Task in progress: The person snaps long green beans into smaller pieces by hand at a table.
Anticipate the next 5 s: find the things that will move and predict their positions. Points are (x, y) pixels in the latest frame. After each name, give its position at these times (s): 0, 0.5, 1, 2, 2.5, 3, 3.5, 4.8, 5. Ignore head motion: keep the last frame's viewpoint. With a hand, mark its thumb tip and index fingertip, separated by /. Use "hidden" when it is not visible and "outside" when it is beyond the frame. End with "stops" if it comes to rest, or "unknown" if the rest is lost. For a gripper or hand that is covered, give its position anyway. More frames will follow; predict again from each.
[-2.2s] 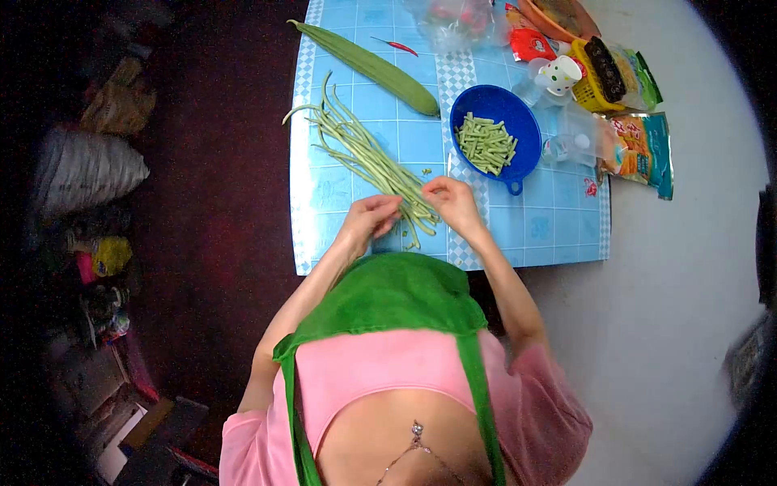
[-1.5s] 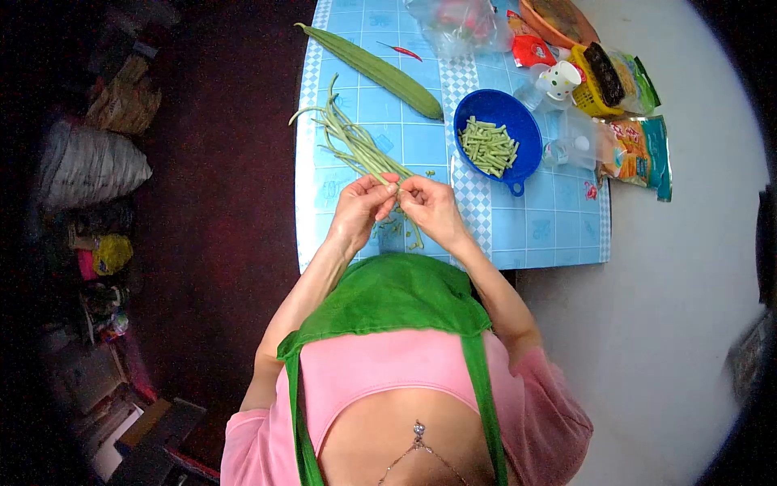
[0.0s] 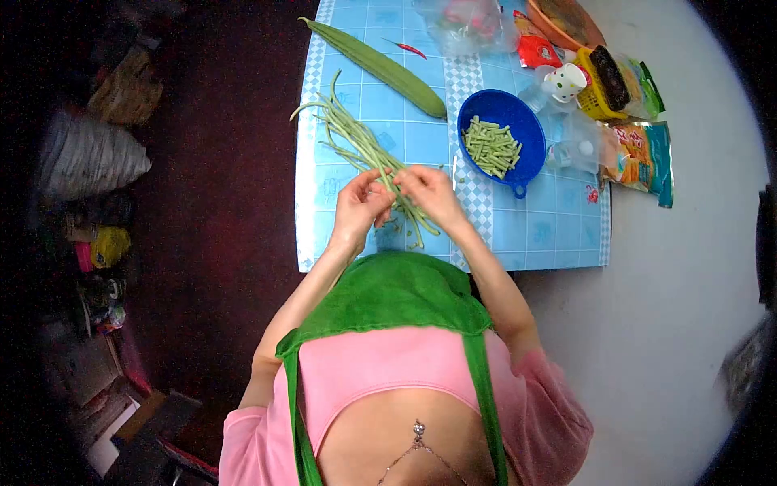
long green bean: (362, 141) (356, 151) (354, 147) (359, 151) (362, 166) (362, 152) (367, 120) (357, 154) (361, 147)
left hand: (395, 193)/(390, 173) (376, 185)/(377, 197) (373, 181)/(372, 177) (378, 192)/(377, 175) (367, 180)/(374, 182) (377, 167)/(383, 166) (385, 183)/(379, 162) (366, 168)/(372, 173) (376, 184)/(373, 161)
right hand: (405, 172)/(403, 181) (383, 204)/(390, 205) (354, 206)/(350, 198) (394, 164)/(393, 173) (373, 195)/(375, 197) (339, 228)/(339, 223) (383, 170)/(378, 173) (351, 235)/(356, 230) (400, 165)/(387, 176)

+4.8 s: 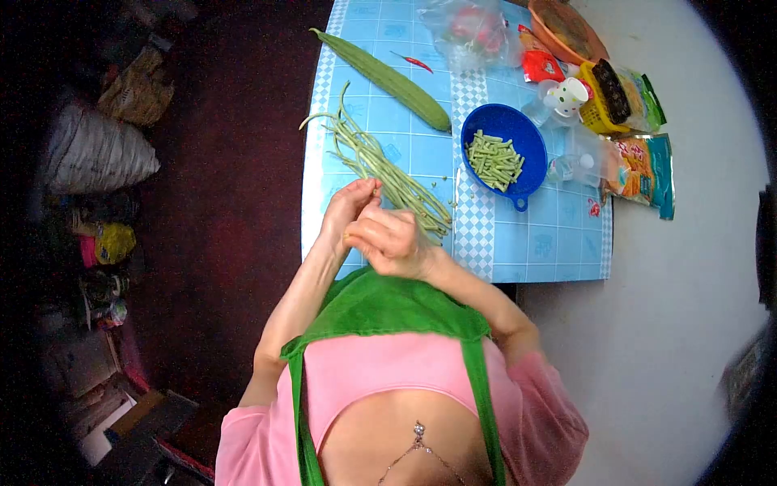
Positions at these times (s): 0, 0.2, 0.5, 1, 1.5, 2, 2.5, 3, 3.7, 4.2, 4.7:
long green bean: (363, 164) (367, 157) (377, 165) (367, 178) (376, 187) (392, 193) hidden hidden hidden hidden hidden
long green bean: hidden hidden hidden hidden hidden hidden hidden (387, 166) (365, 162) (359, 156) (347, 172)
left hand: (371, 178)/(377, 182) (380, 193)/(378, 171) (389, 199)/(378, 171) (370, 177)/(375, 182) (378, 194)/(375, 191) (386, 190)/(388, 196) (389, 221)/(391, 216) (382, 226)/(383, 228) (390, 192)/(398, 198) (393, 193)/(390, 192) (386, 194)/(389, 173)
right hand: (355, 241)/(359, 235) (403, 175)/(391, 185) (381, 179)/(378, 184) (360, 232)/(363, 230) (380, 183)/(383, 178) (396, 197)/(400, 196) (500, 143)/(501, 134) (433, 198)/(434, 196) (412, 207)/(406, 211) (394, 203)/(397, 204) (429, 188)/(437, 186)

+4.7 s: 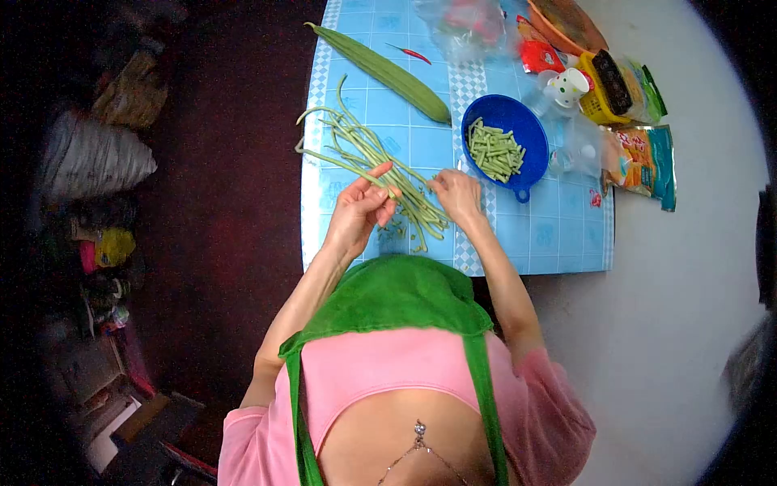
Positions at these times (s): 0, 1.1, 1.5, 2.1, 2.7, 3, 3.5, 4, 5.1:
long green bean: (346, 166) (363, 145) (363, 153) (365, 142) (359, 142) (369, 138) (364, 144) (359, 138) (362, 150)
left hand: (386, 188)/(389, 166) (390, 191)/(383, 168) (378, 181)/(384, 181) (389, 191)/(381, 166) (375, 169)/(380, 163) (390, 185)/(380, 161) (377, 165)/(386, 166) (384, 162)/(388, 163) (368, 166)/(380, 167)
right hand: (430, 180)/(437, 179) (411, 169)/(401, 174) (383, 189)/(384, 193) (384, 172)/(380, 184) (382, 194)/(383, 197) (400, 155)/(388, 170) (389, 174)/(383, 194) (390, 176)/(384, 196) (376, 187)/(378, 187)

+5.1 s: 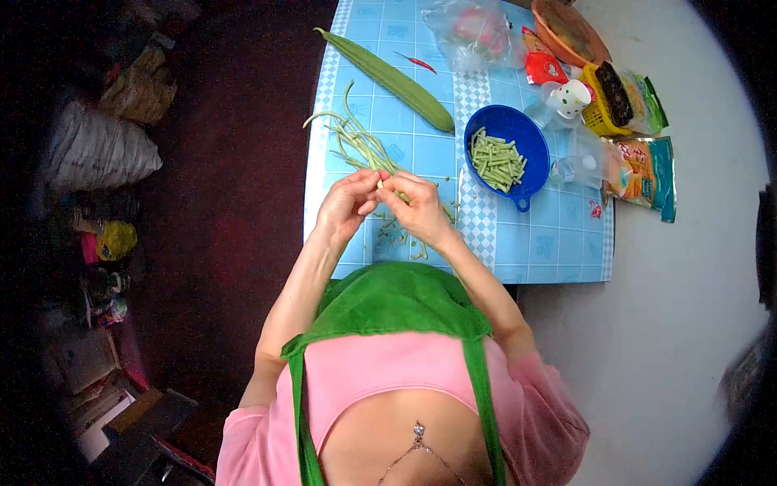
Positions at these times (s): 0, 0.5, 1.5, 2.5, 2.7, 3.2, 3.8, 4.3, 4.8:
long green bean: (367, 156) (378, 155) (371, 162) (379, 184) (382, 188) hidden hidden hidden hidden
long green bean: hidden hidden hidden hidden hidden hidden (395, 166) (408, 142) (371, 159)
left hand: (373, 171)/(384, 173) (393, 190)/(390, 165) (390, 188)/(384, 164) (384, 193)/(383, 195) (380, 191)/(382, 195) (396, 201)/(398, 206) (386, 229)/(390, 225) (396, 206)/(402, 206) (390, 186)/(401, 185)
right hand: (379, 192)/(382, 192) (405, 166)/(397, 178) (400, 168)/(389, 175) (384, 179)/(384, 182) (391, 190)/(392, 186) (463, 158)/(460, 159) (410, 185)/(413, 185) (410, 161)/(413, 160) (411, 162)/(404, 171)

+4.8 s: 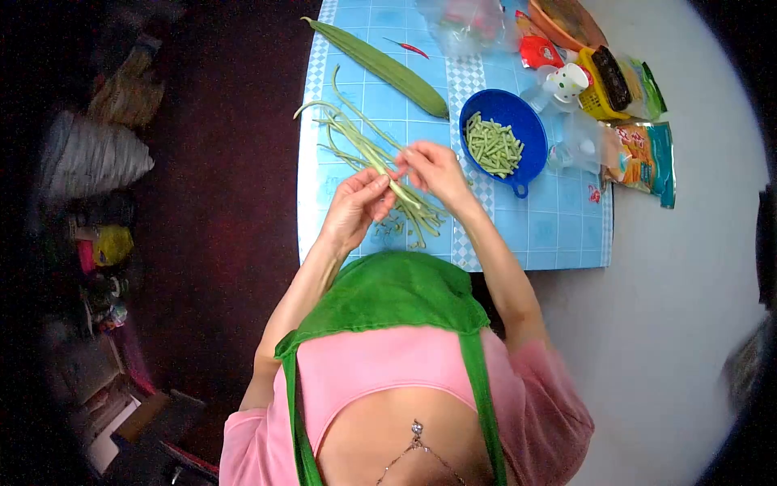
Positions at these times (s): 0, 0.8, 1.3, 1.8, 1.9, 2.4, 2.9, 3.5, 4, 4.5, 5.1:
long green bean: (363, 148) (327, 137) (354, 141) (363, 127) (366, 120) (349, 136) (357, 101) (344, 137) (363, 110) (350, 133) (339, 131)
left hand: (384, 175)/(394, 174) (396, 179)/(389, 178) (386, 184)/(392, 173) (395, 199)/(391, 166) (397, 197)/(392, 164) (378, 171)/(382, 176) (390, 187)/(381, 158) (372, 162)/(376, 165) (387, 182)/(375, 156) (368, 160)/(372, 164) (354, 152)/(362, 158)
right hand: (404, 150)/(397, 160) (403, 187)/(405, 188) (404, 189)/(405, 190) (407, 172)/(409, 180) (394, 184)/(396, 191) (386, 204)/(389, 201) (377, 172)/(374, 178) (360, 214)/(366, 207) (389, 160)/(378, 168) (378, 170)/(378, 185) (383, 166)/(374, 175)

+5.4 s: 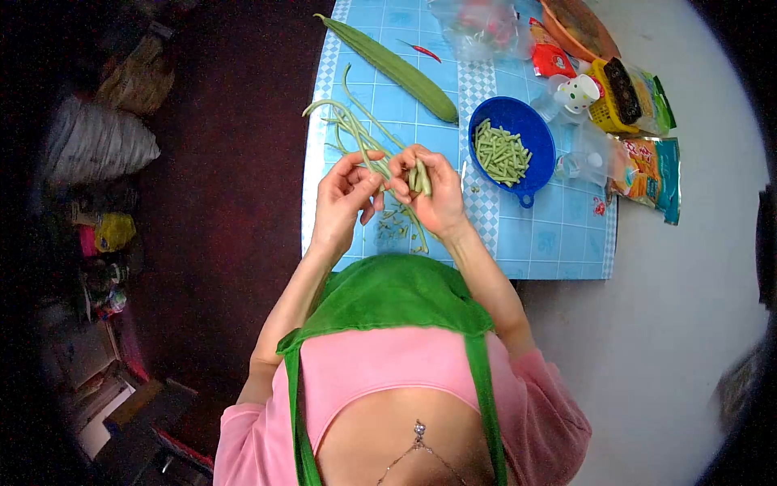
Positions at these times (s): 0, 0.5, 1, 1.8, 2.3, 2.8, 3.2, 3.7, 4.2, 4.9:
long green bean: (353, 126) (367, 138) (362, 152) (385, 179) (383, 182) (420, 176) hidden hidden hidden hidden
thin long green bean: (386, 131) (386, 131) (386, 131) (386, 131) (386, 131) (386, 131) (386, 131) (387, 136) (364, 135) (360, 137)
left hand: (379, 173)/(381, 160) (387, 181)/(383, 158) (382, 183)/(380, 155) (384, 177)/(387, 188) (382, 182)/(382, 188) (413, 171)/(418, 184) (396, 218)/(395, 214) (402, 209)/(404, 211) (406, 181)/(414, 183) (411, 189)/(405, 188)
right hand: (425, 147)/(407, 161) (382, 172)/(381, 181) (418, 156)/(408, 153) (403, 167)/(401, 178) (391, 184)/(392, 181) (432, 170)/(429, 174) (506, 141)/(506, 135) (451, 198)/(458, 196) (429, 191)/(417, 200) (412, 200)/(418, 200)

